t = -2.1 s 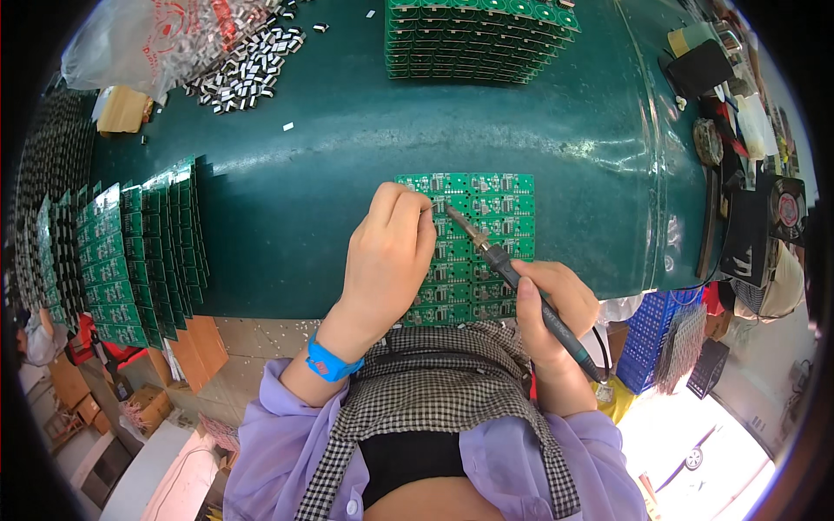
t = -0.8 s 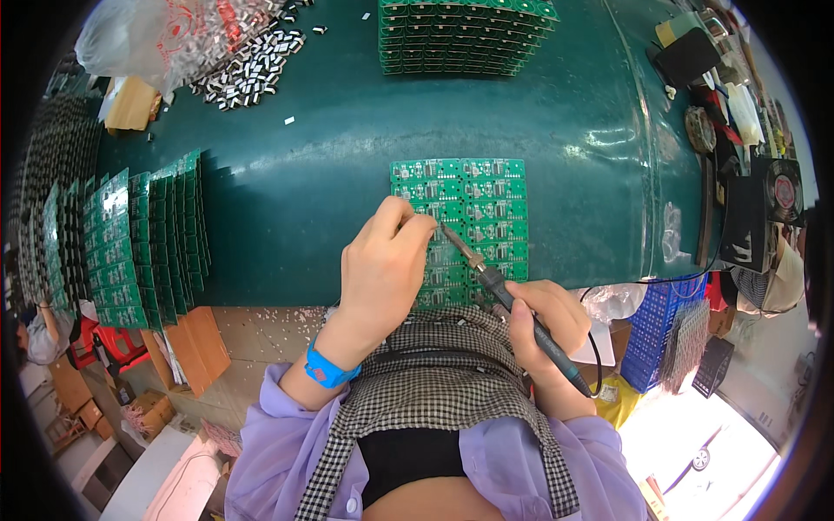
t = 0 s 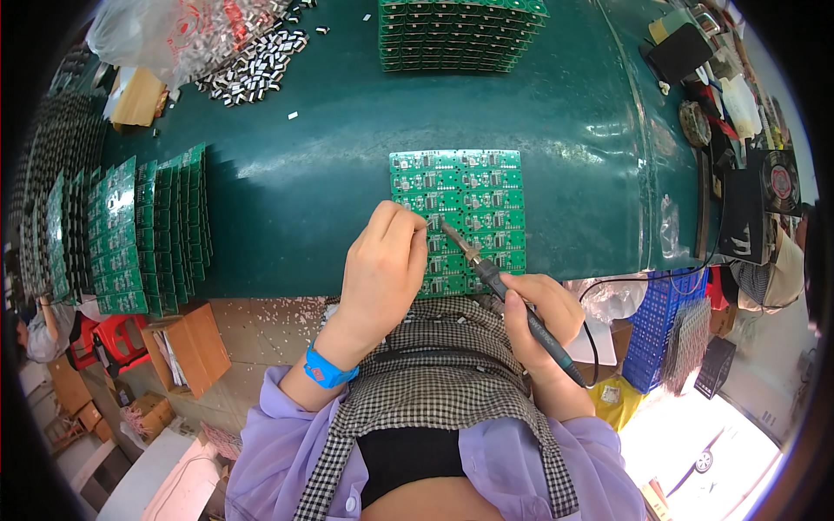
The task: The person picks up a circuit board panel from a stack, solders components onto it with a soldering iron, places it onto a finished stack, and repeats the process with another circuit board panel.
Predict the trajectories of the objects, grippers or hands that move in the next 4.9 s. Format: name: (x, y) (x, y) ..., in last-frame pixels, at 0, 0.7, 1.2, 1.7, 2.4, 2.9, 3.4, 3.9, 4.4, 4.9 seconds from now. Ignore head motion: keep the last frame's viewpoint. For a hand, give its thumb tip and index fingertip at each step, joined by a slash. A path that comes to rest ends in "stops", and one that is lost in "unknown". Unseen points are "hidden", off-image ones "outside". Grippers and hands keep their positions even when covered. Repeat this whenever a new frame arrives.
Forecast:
soldering iron: (509, 297) (515, 286) (515, 309) (508, 320) (507, 334) (507, 348) (502, 355) (589, 307) (594, 246) outside
green circuit board panel: (457, 221) (457, 221) (457, 221) (457, 221) (457, 221) (457, 221) (457, 221) (457, 221) (348, 205) (129, 235)
green circuit board panel: (464, 3) (464, 3) (464, 3) (464, 3) (464, 3) (464, 3) (464, 3) (464, 3) (464, 3) outside
left hand: (419, 231)/(418, 226) (413, 237)/(413, 234) (417, 257)/(417, 251) (425, 257)/(425, 248) (421, 270)/(420, 263) (420, 280)/(420, 277) (425, 290)/(427, 284) (386, 273)/(381, 258) (253, 284)/(250, 244) (97, 295)/(97, 276)
right hand: (506, 291)/(508, 277) (512, 283)/(514, 268) (518, 304)/(519, 290) (506, 315)/(507, 303) (507, 330)/(506, 320) (507, 342)/(507, 332) (503, 349)/(502, 339) (555, 309)/(577, 279) (542, 248)/(544, 223) (498, 17)/outside

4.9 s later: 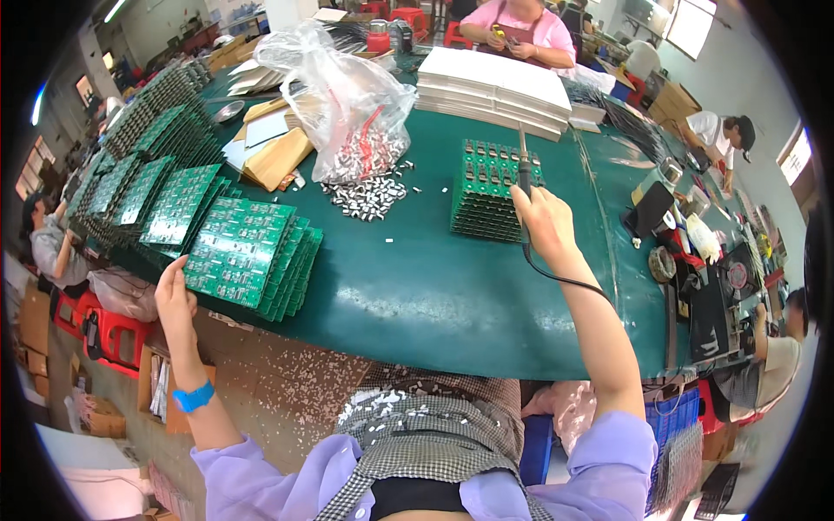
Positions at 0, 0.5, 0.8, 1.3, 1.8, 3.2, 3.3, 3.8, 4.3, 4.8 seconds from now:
soldering iron: (525, 185) (570, 165) (621, 293) (550, 355) (555, 352) (551, 347) (550, 346) (552, 348) (537, 344) (551, 348)
green circuit board panel: (499, 167) (515, 168) (529, 296) (497, 358) (500, 357) (498, 355) (499, 355) (492, 364) stops
left hand: (179, 267)/(186, 256) (197, 305)/(200, 288) (424, 333)/(417, 298) (427, 359)/(448, 342) (436, 360)/(456, 344) (425, 359)/(447, 341) (425, 358)/(446, 342) (422, 365)/(442, 352) stops
right hand: (526, 208)/(520, 196) (564, 183)/(558, 167) (586, 310)/(588, 296) (525, 366)/(532, 358) (531, 367)/(535, 356) (524, 365)/(533, 349) (524, 365)/(532, 349) (525, 362)/(536, 345) (522, 362)/(519, 340) (524, 367)/(532, 346)

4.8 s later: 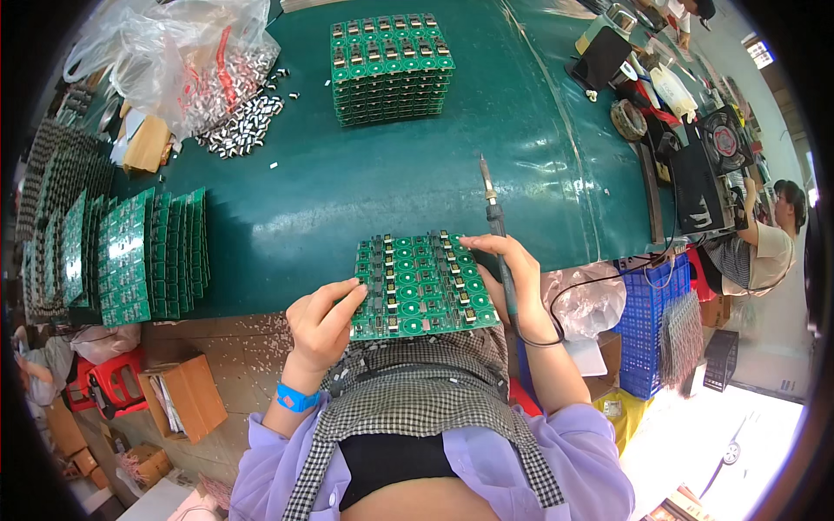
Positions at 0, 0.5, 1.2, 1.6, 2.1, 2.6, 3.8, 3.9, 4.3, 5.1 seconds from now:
soldering iron: (500, 236) (516, 258) (517, 264) (528, 262) (531, 256) (516, 255) stops
left hand: (345, 306)/(360, 285) (349, 306)/(362, 287) (349, 304)/(360, 284) (345, 300)/(360, 278) (349, 299)/(362, 280) (356, 295)/(371, 263) (382, 266)/(389, 237) (382, 270)/(388, 240) (370, 264)/(391, 238) (369, 319)/(391, 291)
right hand: (473, 265)/(473, 240) (478, 296)/(488, 280) (483, 301)/(489, 284) (484, 297)/(499, 282) (489, 284)/(500, 270) (489, 281)/(492, 270) stops

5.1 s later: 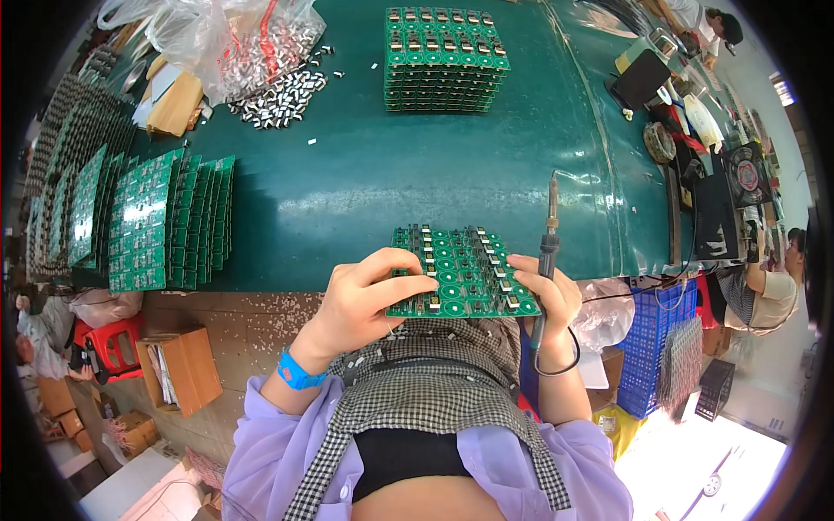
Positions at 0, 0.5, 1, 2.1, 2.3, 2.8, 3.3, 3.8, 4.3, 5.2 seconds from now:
left hand: (399, 309)/(429, 282) (406, 310)/(427, 274) (419, 318)/(436, 301) (399, 256)/(425, 232) (398, 254)/(426, 235) (404, 260)/(428, 239) (406, 257)/(433, 238) (403, 257)/(433, 241) (401, 257)/(427, 228) (408, 302)/(442, 286)

